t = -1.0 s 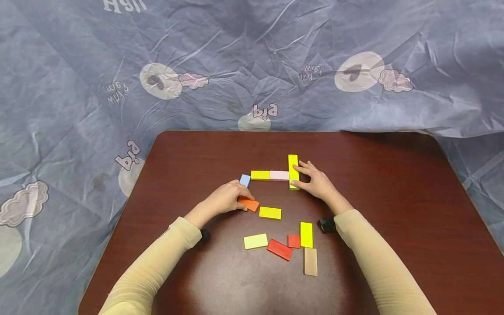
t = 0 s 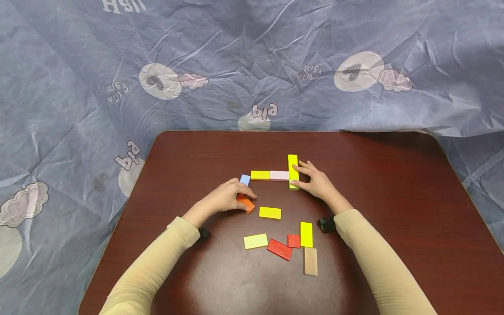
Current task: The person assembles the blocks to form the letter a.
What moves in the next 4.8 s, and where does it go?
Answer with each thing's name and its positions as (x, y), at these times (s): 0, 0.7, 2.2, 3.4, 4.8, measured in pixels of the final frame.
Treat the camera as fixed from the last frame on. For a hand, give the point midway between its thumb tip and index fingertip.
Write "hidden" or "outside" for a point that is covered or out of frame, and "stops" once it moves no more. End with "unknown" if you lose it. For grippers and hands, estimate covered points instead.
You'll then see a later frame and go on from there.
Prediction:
left hand: (258, 206) (272, 217) (270, 215) (290, 221) (249, 191)

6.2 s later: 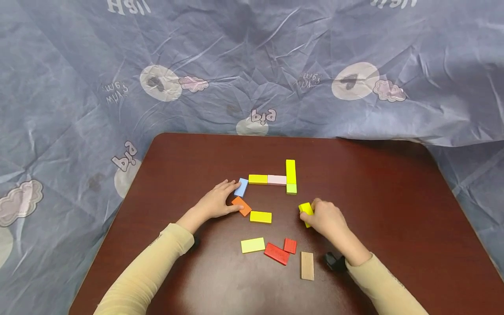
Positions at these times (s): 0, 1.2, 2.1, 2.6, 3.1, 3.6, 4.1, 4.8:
yellow rectangular block: (306, 213) (279, 157) stops
red rectangular block: (276, 254) (276, 254) (276, 254) (276, 254) (270, 197) (264, 151) (257, 155) (259, 157)
right hand: (314, 213) (285, 155) (287, 167) (271, 241) unknown

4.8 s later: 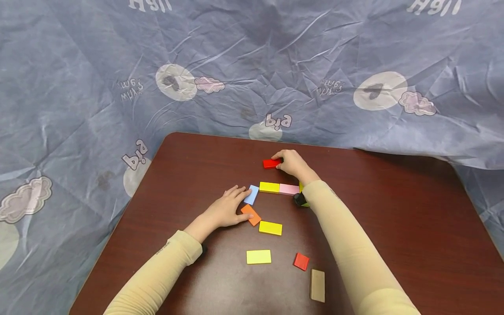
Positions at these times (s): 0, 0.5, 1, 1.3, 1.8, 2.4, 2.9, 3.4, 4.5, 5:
plain wooden rectangular block: (317, 285) (317, 285) (317, 285) (317, 285) (317, 285) (317, 285) (317, 285) (317, 285) (312, 217) (306, 214)
right hand: (280, 162) (287, 157) (295, 162) (295, 162) (303, 160) (312, 189) (313, 190) (306, 255) (319, 217) (311, 218)

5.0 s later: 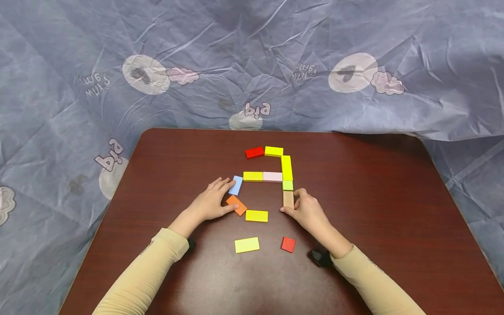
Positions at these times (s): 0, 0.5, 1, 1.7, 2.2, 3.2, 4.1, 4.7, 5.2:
small red square block: (288, 244) (288, 244) (288, 244) (285, 234) (273, 208) (275, 210) stops
right hand: (294, 203) (295, 202) (284, 215) (286, 232) (276, 209) (276, 213) (288, 197) (298, 196) (296, 188)

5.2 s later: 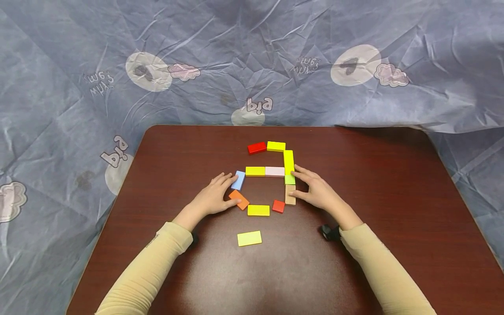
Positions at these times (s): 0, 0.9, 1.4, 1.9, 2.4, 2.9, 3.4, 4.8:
left hand: (244, 189) (244, 189) (244, 188) (245, 189) (246, 189) (251, 204) (255, 205) (275, 211)

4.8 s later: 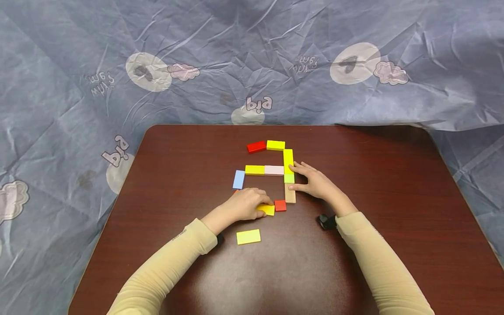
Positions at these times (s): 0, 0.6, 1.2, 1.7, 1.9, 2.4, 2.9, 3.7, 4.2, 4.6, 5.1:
pale yellow-green rectangular block: (248, 236) (248, 236) (251, 236) (288, 246) (293, 218) (300, 219) (298, 213) stops
left hand: (274, 209) (279, 196) (262, 235) (290, 238) (305, 234) (312, 233) (307, 229) (304, 229) (263, 205) (265, 209) (265, 209)

